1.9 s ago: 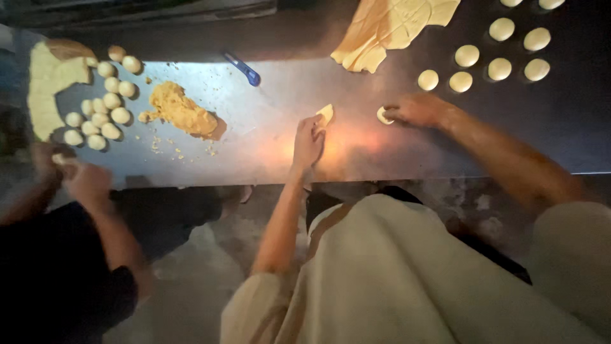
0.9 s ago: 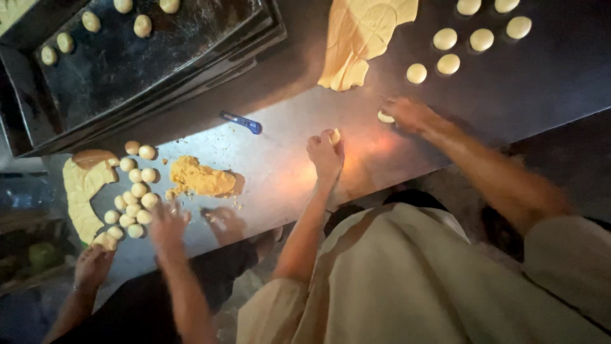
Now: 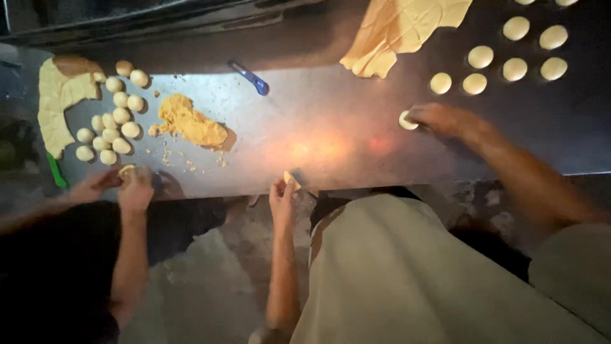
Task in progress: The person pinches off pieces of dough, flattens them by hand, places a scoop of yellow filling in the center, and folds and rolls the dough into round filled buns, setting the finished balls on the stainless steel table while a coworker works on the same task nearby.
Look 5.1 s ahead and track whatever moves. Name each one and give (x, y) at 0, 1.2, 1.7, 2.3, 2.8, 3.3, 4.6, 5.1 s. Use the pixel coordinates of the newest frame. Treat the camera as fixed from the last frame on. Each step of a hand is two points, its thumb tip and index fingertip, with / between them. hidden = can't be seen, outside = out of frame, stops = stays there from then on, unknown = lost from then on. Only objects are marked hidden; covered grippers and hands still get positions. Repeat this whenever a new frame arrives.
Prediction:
round dough bun: (409, 119) (398, 134) (378, 131) (405, 120) (401, 138) (412, 142) (413, 151) (412, 136)
small dough piece: (291, 181) (305, 174) (280, 181) (272, 167) (283, 179) (282, 188) (305, 176) (300, 177)
left hand: (290, 181)/(288, 178) (304, 174)/(303, 168) (273, 182)/(271, 168) (266, 168)/(271, 155) (278, 181)/(280, 167) (276, 189)/(278, 177) (299, 177)/(301, 166) (295, 177)/(297, 166)
right hand: (419, 124)/(409, 120) (410, 122)/(409, 112) (381, 133)/(383, 126) (400, 129)/(404, 125) (390, 139)/(394, 132) (415, 153)/(410, 139) (422, 156)/(412, 150) (424, 136)/(420, 129)

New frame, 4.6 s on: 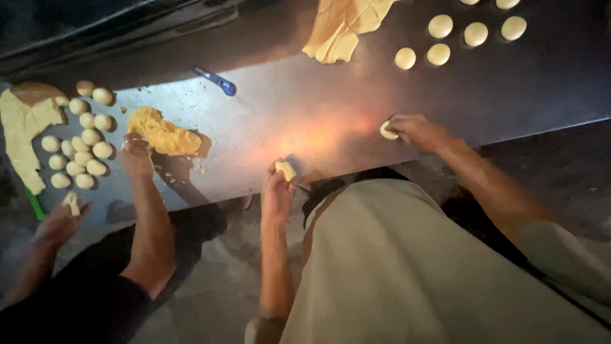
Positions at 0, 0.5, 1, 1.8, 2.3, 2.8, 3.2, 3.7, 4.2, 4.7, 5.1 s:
round dough bun: (390, 130) (386, 115) (389, 109) (389, 110) (402, 106) (473, 50) outside stops
small dough piece: (285, 170) (281, 172) (272, 166) (281, 181) (279, 164) (306, 150) (290, 187) (307, 160) (288, 182) (245, 191) (239, 204)
left hand: (280, 172)/(280, 161) (275, 173)/(276, 162) (267, 167)/(270, 156) (274, 184)/(274, 170) (269, 159)/(277, 150) (299, 143)/(304, 137) (275, 182)/(284, 178) (299, 153)/(303, 150) (270, 174)/(286, 171) (233, 196)/(242, 189) (231, 202)/(237, 192)
right hand: (399, 133)/(388, 128) (397, 113)/(392, 106) (376, 117)/(376, 104) (374, 96)/(376, 87) (398, 110)/(399, 93) unknown

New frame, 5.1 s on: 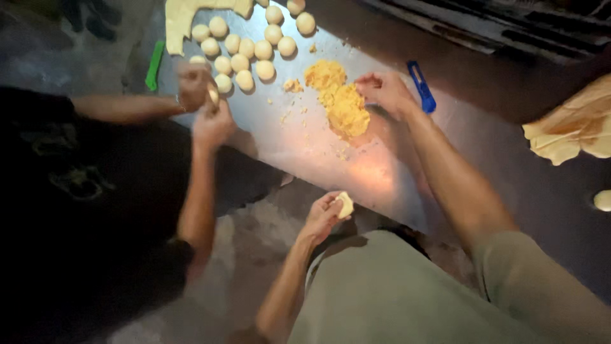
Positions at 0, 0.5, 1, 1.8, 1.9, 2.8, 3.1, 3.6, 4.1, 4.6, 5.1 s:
small dough piece: (344, 204) (346, 204) (356, 184) (477, 172) (481, 186) (466, 198) (473, 201) (471, 199) (473, 197) stops
pinch of yellow filling: hidden (369, 97) (388, 121) (478, 173) (479, 185) hidden hidden hidden hidden hidden hidden
left hand: (340, 199)/(346, 192) (338, 189)/(349, 197) (347, 176)/(354, 179) (471, 175)/(480, 153) (472, 182)/(480, 166) (459, 200)/(474, 188) (462, 200)/(476, 190) (463, 198)/(477, 186) (471, 195)/(481, 189) (476, 197)/(485, 192) (472, 198)/(479, 184)
right hand: (357, 90)/(356, 85) (370, 88)/(366, 86) (398, 116)/(390, 112) (483, 181)/(484, 165) (497, 195)/(497, 178) (470, 211)/(469, 198) (476, 201)/(488, 188) (470, 200)/(471, 192) (481, 202)/(483, 197) (482, 201)/(485, 194) (478, 200)/(482, 190)

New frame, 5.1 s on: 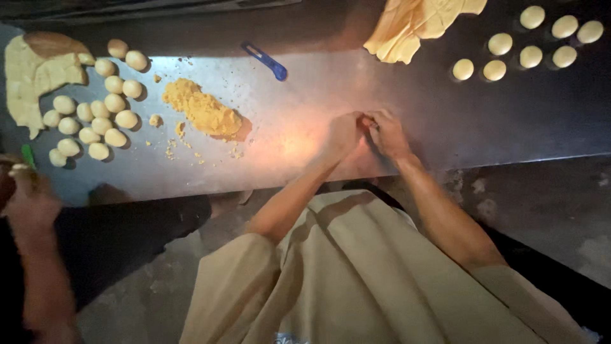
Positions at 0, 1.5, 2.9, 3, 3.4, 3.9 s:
small dough piece: (366, 121) (427, 111) (418, 123) (418, 122) (401, 108) hidden
left hand: (365, 126)/(364, 111) (301, 168)/(304, 159) (313, 169)/(315, 159) (314, 169)/(317, 160) (303, 184)/(304, 176) (301, 184)/(300, 177)
right hand: (367, 126)/(365, 115) (431, 113)/(428, 107) (430, 114)/(429, 106) (426, 107)/(429, 92) (393, 120)/(394, 108) (387, 120)/(386, 107)

